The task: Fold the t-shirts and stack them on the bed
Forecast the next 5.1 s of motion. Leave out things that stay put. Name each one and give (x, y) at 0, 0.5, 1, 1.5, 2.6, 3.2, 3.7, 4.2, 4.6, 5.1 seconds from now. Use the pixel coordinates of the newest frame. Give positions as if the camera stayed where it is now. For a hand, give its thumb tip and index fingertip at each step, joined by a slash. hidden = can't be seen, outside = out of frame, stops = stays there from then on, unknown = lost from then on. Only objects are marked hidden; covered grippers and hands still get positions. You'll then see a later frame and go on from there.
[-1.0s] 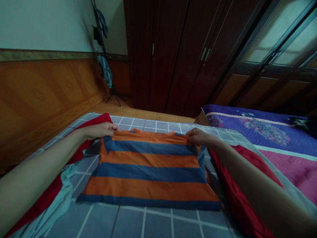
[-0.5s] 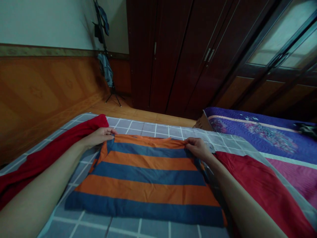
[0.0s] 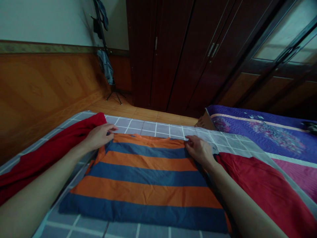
orange and blue striped t-shirt: (148, 175) (150, 173) (150, 173) (150, 173) (145, 183) (138, 177) stops
left hand: (117, 136)/(121, 133) (138, 158)/(142, 141) (116, 166)/(120, 148) (81, 176)/(82, 180) (49, 216)/(53, 206) (104, 224)/(115, 184) unknown
right hand: (187, 143)/(183, 139) (170, 157)/(168, 142) (172, 152)/(173, 139) (148, 177)/(149, 157) unknown

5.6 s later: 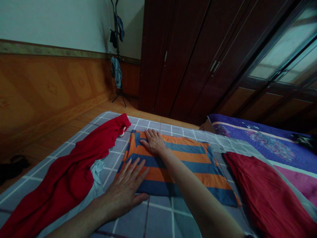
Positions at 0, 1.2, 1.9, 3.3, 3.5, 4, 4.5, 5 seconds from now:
orange and blue striped t-shirt: (172, 162) (172, 162) (169, 164) (150, 159) stops
left hand: (145, 194)/(150, 170) (145, 194)/(150, 171) (144, 193)/(149, 170) (127, 154)/(128, 150) (129, 158)/(128, 150) (124, 159)/(126, 150) (147, 198)/(151, 189) (160, 198)/(170, 192)
right hand: (138, 143)/(144, 132) (203, 158)/(205, 149) (215, 177)/(223, 182) (125, 178)/(121, 168) (120, 186)/(115, 180) (144, 199)/(134, 194) (176, 195)/(170, 197) (175, 159)/(173, 155)

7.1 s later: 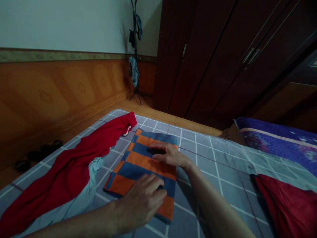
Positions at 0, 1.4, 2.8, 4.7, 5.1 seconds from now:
orange and blue striped t-shirt: (148, 165) (148, 165) (148, 165) (187, 207) (179, 204)
left hand: (161, 200)/(163, 202) (142, 166)/(142, 146) (142, 177)/(142, 147) (145, 211)/(152, 192) unknown
right hand: (154, 155)/(149, 146) (156, 147)/(158, 136) (152, 152)/(153, 140) (178, 128)/(180, 119) (143, 203)/(142, 175)

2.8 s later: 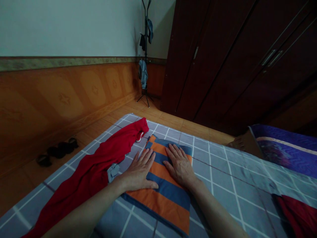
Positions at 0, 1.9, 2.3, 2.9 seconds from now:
orange and blue striped t-shirt: (161, 178) (210, 231) (200, 225) (189, 217)
left hand: (156, 187)/(156, 155) (169, 230)/(173, 209) unknown
right hand: (165, 161)/(166, 148) (196, 143)/(196, 132) (160, 215)/(158, 186) (162, 171)/(160, 160)

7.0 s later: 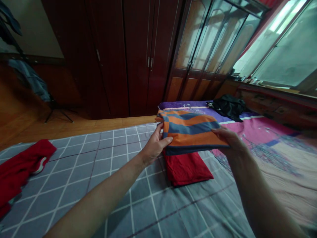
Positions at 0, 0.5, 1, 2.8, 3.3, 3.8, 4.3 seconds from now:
orange and blue striped t-shirt: (191, 130) (188, 150) (184, 155) (114, 147) stops
red t-shirt with white print: (20, 169) (20, 169) (20, 169) (6, 234) (58, 195) (46, 191) (75, 191)
left hand: (175, 139)/(170, 124) (179, 159)/(173, 146) (177, 175)/(175, 160) outside/(4, 159) (89, 210)/(98, 181) outside (80, 176)/(78, 161)
right hand: (209, 131)/(204, 126) (204, 154)/(200, 151) (204, 165)/(204, 160) (77, 199)/(79, 179) (111, 160)/(111, 161) (110, 161)/(109, 160) (105, 171)/(105, 169)

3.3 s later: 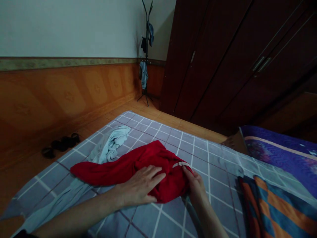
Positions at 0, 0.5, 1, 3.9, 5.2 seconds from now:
red t-shirt with white print: (144, 165) (143, 159) (149, 170) (158, 193) (169, 169)
left hand: (153, 196)/(166, 177) (122, 133)/(122, 130) (154, 159)/(156, 146) (115, 181)/(119, 179) (155, 122)/(153, 123)
right hand: (181, 167)/(179, 165) (183, 169)/(179, 165) (175, 175)/(172, 170) unknown

